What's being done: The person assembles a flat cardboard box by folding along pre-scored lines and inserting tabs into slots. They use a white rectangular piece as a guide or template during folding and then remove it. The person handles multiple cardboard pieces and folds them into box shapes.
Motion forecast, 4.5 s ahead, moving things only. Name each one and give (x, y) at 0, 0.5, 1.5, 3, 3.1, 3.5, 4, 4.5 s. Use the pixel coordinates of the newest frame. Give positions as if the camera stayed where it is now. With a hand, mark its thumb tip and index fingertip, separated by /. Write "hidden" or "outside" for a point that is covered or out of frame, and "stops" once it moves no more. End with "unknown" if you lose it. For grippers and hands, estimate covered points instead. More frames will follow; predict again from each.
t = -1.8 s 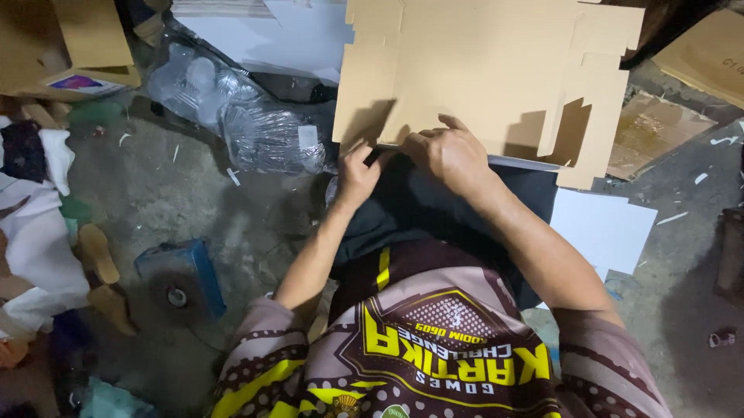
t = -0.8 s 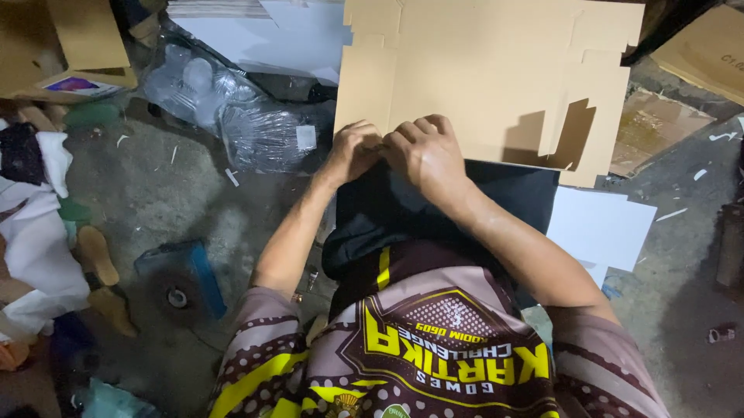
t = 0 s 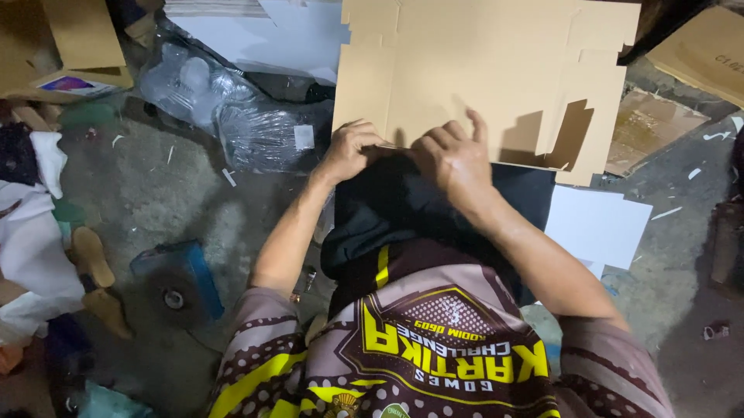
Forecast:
brown and white die-cut cardboard box blank: (482, 64) (488, 59) (489, 50) (483, 66) (484, 66) (479, 57) (471, 82) (475, 71)
left hand: (384, 147)/(385, 151) (386, 151)/(391, 143) (372, 119)/(351, 83) (357, 187)/(344, 176) (355, 186)/(342, 172) (329, 105)/(317, 91) (328, 151)/(327, 146) (507, 128)/(514, 93)
right hand: (417, 147)/(419, 147) (433, 152)/(447, 146) (409, 158)/(385, 112) (564, 214)/(595, 203) (563, 214)/(598, 201) (608, 152)/(626, 141) (578, 198)/(583, 187) (607, 35)/(622, 20)

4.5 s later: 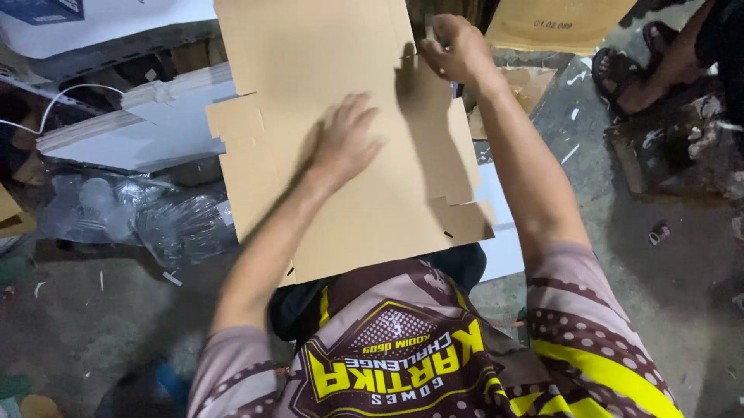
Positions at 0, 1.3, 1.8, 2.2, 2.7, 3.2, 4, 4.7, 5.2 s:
brown and white die-cut cardboard box blank: (337, 104) (338, 91) (338, 90) (339, 88) (341, 103) (340, 98) (335, 98) (338, 99) (342, 99)
left hand: (383, 141)/(375, 111) (411, 70)/(409, 60) (406, 67)/(406, 56) (400, 56)/(406, 53) (164, 100)/(164, 102) (185, 137)/(204, 143) (211, 88)/(228, 86) (209, 90)/(227, 89) (215, 100)/(229, 102)
right hand: (424, 42)/(432, 27) (396, 33)/(417, 54) (408, 39)/(418, 45) (405, 23)/(419, 45) (406, 29)/(418, 33) (363, 22)/(359, 7) (264, 94)/(254, 91) (279, 89)/(266, 94) (287, 83)/(274, 83)

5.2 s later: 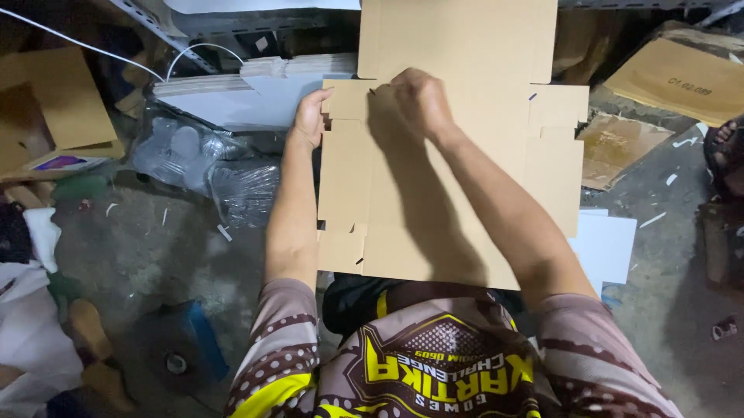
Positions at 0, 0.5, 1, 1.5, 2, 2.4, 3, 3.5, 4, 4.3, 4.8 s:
brown and white die-cut cardboard box blank: (453, 118) (450, 118) (448, 118) (447, 113) (442, 130) (452, 188) (445, 212) (443, 212) (443, 208) stops
left hand: (332, 91)/(344, 95) (341, 90)/(330, 71) (374, 98)/(356, 93) (363, 95)/(349, 76) (337, 110)/(344, 117) (345, 152)/(349, 145) (336, 166)/(359, 155) (402, 203)/(382, 164) (378, 211)/(375, 170) (391, 203)/(375, 168) (400, 199)/(381, 159)
right hand: (407, 92)/(394, 89) (634, 138)/(621, 134) (538, 109)/(549, 80) (532, 97)/(562, 59) (559, 108)/(570, 75) (553, 148)/(551, 139) (545, 169)/(533, 168) (526, 171)/(525, 166) (338, 160)/(362, 127) (365, 160)/(387, 127) (470, 115)/(481, 115)

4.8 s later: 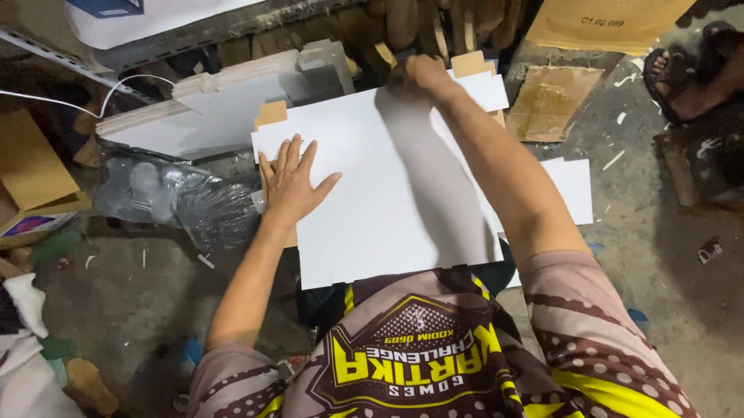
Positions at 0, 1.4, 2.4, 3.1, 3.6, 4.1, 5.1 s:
brown and white die-cut cardboard box blank: (386, 180) (384, 177) (368, 115) (370, 107) (395, 174) (393, 194) (378, 150)
left hand: (338, 175)/(315, 143) (325, 91)/(324, 96) (205, 85)/(216, 76) (270, 71)/(269, 77) (293, 159)/(308, 152) (309, 194)/(323, 178) (317, 144)/(271, 120)
right hand: (398, 87)/(409, 86) (419, 61)/(430, 61) (477, 44)/(503, 57) (459, 10)/(474, 34) (476, 136)/(462, 118) (471, 162)/(456, 148) (445, 110)/(471, 73)

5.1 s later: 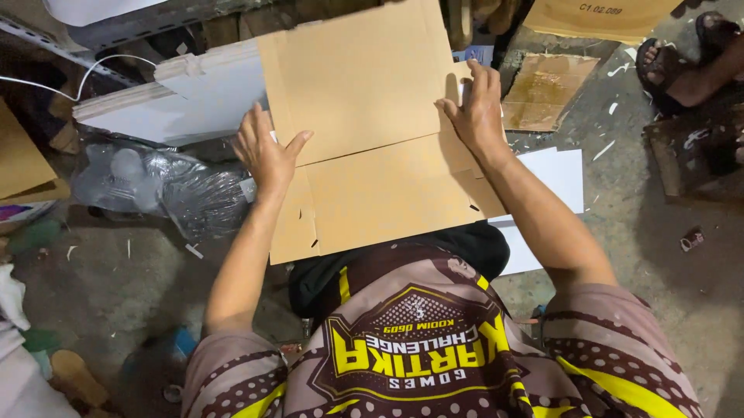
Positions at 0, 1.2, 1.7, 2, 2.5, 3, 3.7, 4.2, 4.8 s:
brown and white die-cut cardboard box blank: (372, 139) (382, 135) (389, 133) (382, 134) (375, 134) (373, 137) (374, 131) (373, 123) (374, 121)
left hand: (309, 132)/(260, 106) (311, 135)/(273, 114) (313, 135)/(276, 115) (310, 136)/(272, 115) (430, 135)/(408, 104) (320, 150)/(300, 125) (264, 67)/(231, 62) (242, 63)/(244, 58) (236, 77)/(237, 71)
right hand: (442, 99)/(470, 60) (368, 173)/(382, 132) (389, 158)/(407, 114) (409, 145)/(426, 107) (419, 143)/(434, 105) (409, 145)/(430, 106) (414, 145)/(433, 105) (496, 67)/(515, 26) outside

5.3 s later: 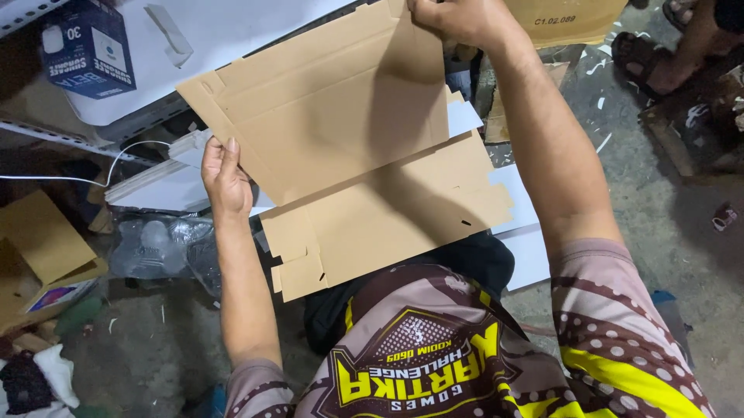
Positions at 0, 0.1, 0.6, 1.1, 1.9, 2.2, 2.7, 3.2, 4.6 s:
right hand: (427, 11)/(447, 10) (430, 15)/(449, 14) (424, 10)/(432, 25) (420, 13)/(427, 17) (416, 8)/(451, 20) (419, 15)/(450, 17) (414, 8)/outside (419, 17)/(455, 23) (413, 19)/(419, 22)

